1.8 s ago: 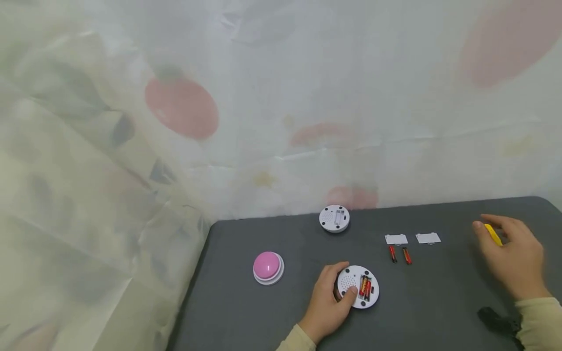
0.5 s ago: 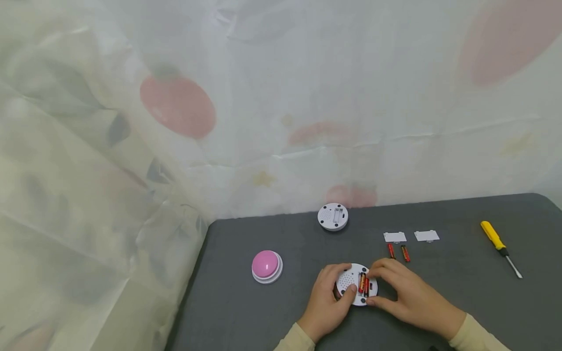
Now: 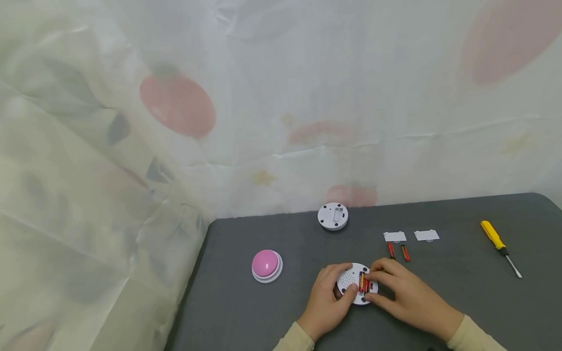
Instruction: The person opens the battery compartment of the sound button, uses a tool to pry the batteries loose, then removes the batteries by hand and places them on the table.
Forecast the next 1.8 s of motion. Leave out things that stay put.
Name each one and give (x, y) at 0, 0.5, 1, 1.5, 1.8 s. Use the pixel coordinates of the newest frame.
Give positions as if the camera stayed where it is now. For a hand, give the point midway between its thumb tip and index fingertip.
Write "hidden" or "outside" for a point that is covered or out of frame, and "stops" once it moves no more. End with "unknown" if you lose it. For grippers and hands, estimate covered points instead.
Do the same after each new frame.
right hand: (359, 292) (360, 289) (360, 289) (363, 303) unknown

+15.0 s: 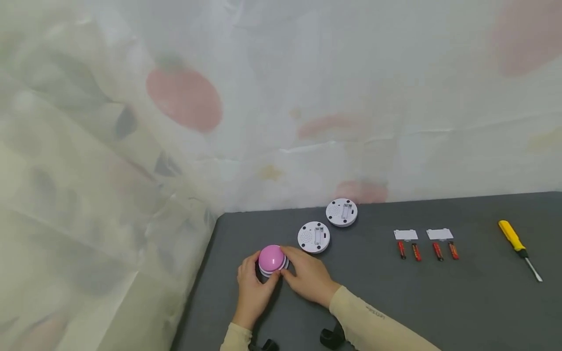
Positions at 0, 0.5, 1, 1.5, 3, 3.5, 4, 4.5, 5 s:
pink sound button with white base: (273, 260) (286, 270) (324, 287) (365, 291) (372, 283) stops
left hand: (263, 264) (279, 276) (315, 298) (353, 302) (361, 287) (357, 286) (354, 278) (359, 280) (365, 289)
right hand: (274, 260) (288, 270) (328, 284) (368, 289) (376, 286) stops

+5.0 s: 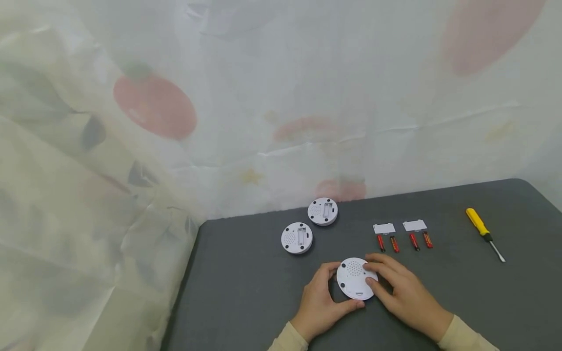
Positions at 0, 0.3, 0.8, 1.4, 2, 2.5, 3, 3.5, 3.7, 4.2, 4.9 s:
white battery cover: (358, 289) (358, 290) (357, 290) hidden hidden (357, 283) (364, 275) (388, 258) (404, 257) (408, 259) (410, 260)
right hand: (359, 277) (356, 287) (354, 292) (351, 293) (346, 288) (352, 292) (363, 286) (390, 270) (402, 267) (410, 270) (444, 243)

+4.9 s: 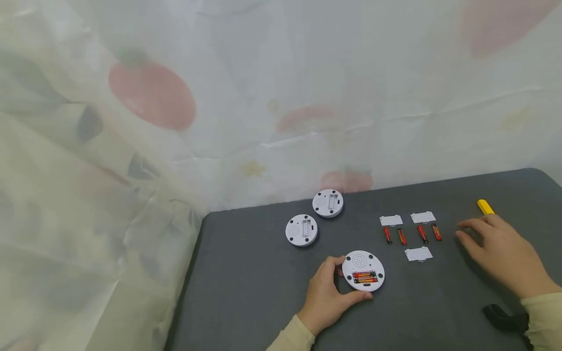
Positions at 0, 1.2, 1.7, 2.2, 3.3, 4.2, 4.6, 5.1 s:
yellow-handled screwdriver: (487, 210) (495, 222) (495, 221) (448, 238) (400, 257) (409, 255) (408, 257) (412, 251)
right hand: (454, 236) (495, 227) (472, 218) (431, 233) (389, 262) (396, 255) stops

